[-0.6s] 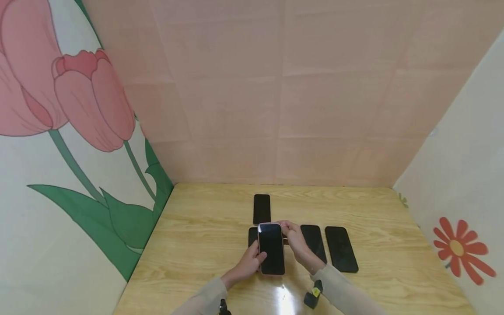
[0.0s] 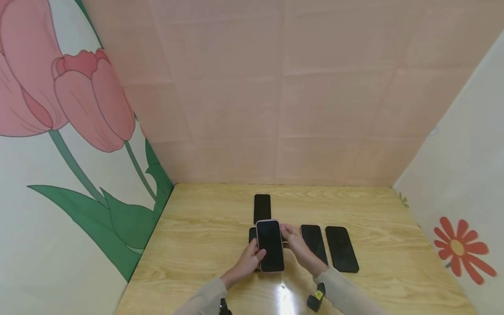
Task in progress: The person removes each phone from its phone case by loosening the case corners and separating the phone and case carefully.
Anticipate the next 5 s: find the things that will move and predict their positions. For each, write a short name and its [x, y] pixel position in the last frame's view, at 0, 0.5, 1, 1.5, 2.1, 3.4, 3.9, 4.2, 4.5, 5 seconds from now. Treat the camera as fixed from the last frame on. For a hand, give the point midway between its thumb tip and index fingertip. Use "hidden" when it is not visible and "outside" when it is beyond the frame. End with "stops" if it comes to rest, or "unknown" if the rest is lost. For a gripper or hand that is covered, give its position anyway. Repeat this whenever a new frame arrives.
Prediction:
black smartphone: [270, 246] [265, 231] [266, 231] [265, 232] [264, 235] [266, 240] [266, 240] [265, 242] stops
pink phone case: [270, 246] [265, 231] [266, 232] [265, 232] [264, 236] [266, 240] [266, 241] [265, 243] stops
left hand: [275, 245] [270, 234] [271, 233] [270, 232] [269, 236] [270, 239] [272, 241] [271, 243] stops
right hand: [287, 229] [285, 236] [289, 237] [289, 240] [285, 242] [285, 243] [286, 244] [285, 246] [285, 247] [284, 250]

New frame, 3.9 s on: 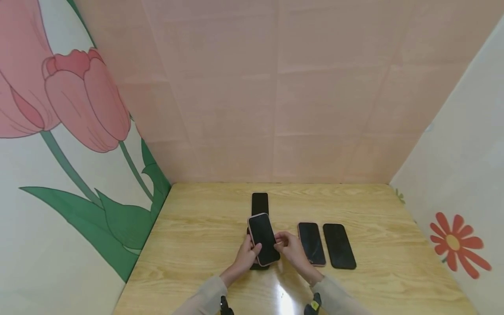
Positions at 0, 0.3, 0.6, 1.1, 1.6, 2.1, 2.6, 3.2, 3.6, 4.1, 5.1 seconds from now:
black smartphone: [264, 239] [263, 240] [263, 242] [263, 243] [263, 242] [260, 243] [262, 243] [262, 243] [263, 243] [264, 243] [278, 228]
pink phone case: [264, 240] [263, 241] [263, 243] [263, 244] [263, 243] [260, 244] [262, 244] [262, 244] [263, 244] [263, 245] [255, 246]
left hand: [270, 240] [269, 241] [268, 242] [269, 244] [268, 243] [266, 243] [267, 244] [267, 245] [268, 245] [269, 245] [261, 245]
right hand: [284, 242] [283, 244] [282, 246] [282, 248] [280, 248] [279, 251] [282, 251] [282, 251] [283, 250] [284, 250] [300, 237]

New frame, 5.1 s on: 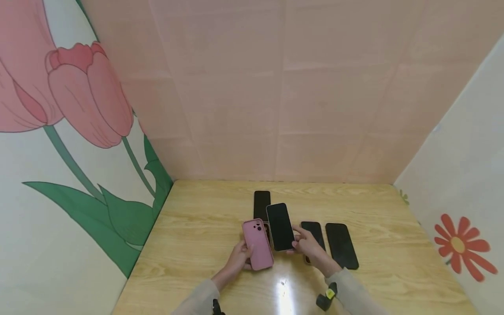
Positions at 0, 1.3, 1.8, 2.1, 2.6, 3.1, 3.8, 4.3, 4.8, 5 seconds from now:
black smartphone: [280, 227] [286, 206] stops
pink phone case: [257, 244] [266, 260] [268, 261] [271, 260] [273, 257] [277, 255] [284, 248] stops
left hand: [263, 244] [271, 259] [273, 260] [275, 260] [278, 256] [282, 254] [285, 247] [286, 243] stops
right hand: [302, 236] [305, 215] [303, 214] [304, 213] [305, 214] [313, 221] [323, 221] [326, 225] [319, 227] [319, 229]

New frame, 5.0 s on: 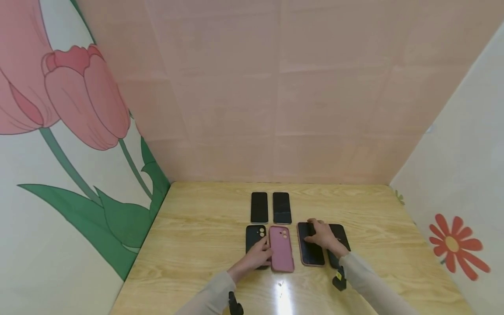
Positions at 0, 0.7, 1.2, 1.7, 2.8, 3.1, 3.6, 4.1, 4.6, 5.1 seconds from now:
smartphone with salmon-pink case: [311, 244] [311, 244] [311, 243] [311, 243] [313, 242] [307, 243] [293, 245] [287, 247] [283, 246] [281, 248]
left hand: [280, 242] [279, 245] [279, 247] [278, 250] [282, 255] [285, 254] [288, 251] [292, 252] [289, 246] [290, 246]
right hand: [316, 230] [317, 231] [322, 224] [323, 226] [327, 219] [321, 218] [308, 219] [303, 221] [299, 220] [295, 222]

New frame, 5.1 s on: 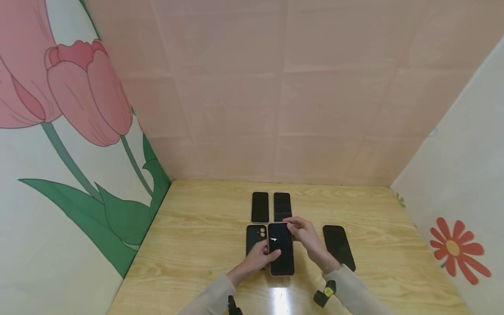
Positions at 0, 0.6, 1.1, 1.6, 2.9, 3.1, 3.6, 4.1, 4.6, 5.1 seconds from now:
smartphone with salmon-pink case: [281, 249] [282, 247] [282, 250] [282, 251] [278, 255] [278, 255] [277, 254] [270, 245] stops
left hand: [290, 247] [292, 244] [292, 246] [292, 248] [287, 252] [287, 252] [286, 251] [279, 241] stops
right hand: [296, 222] [296, 224] [298, 227] [298, 229] [294, 234] [294, 233] [294, 235] [290, 244] [294, 246] [296, 244]

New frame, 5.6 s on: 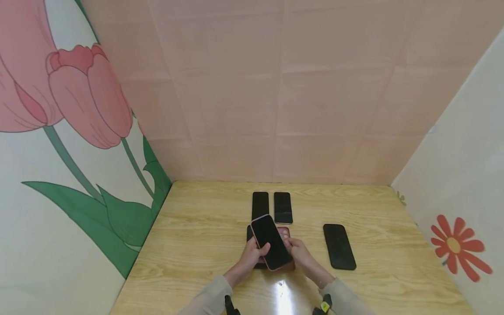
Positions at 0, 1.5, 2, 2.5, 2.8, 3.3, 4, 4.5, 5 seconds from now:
right hand: [294, 246] [290, 249] [292, 244] [290, 247] [289, 248] [290, 251] [289, 250] [292, 254] [293, 257]

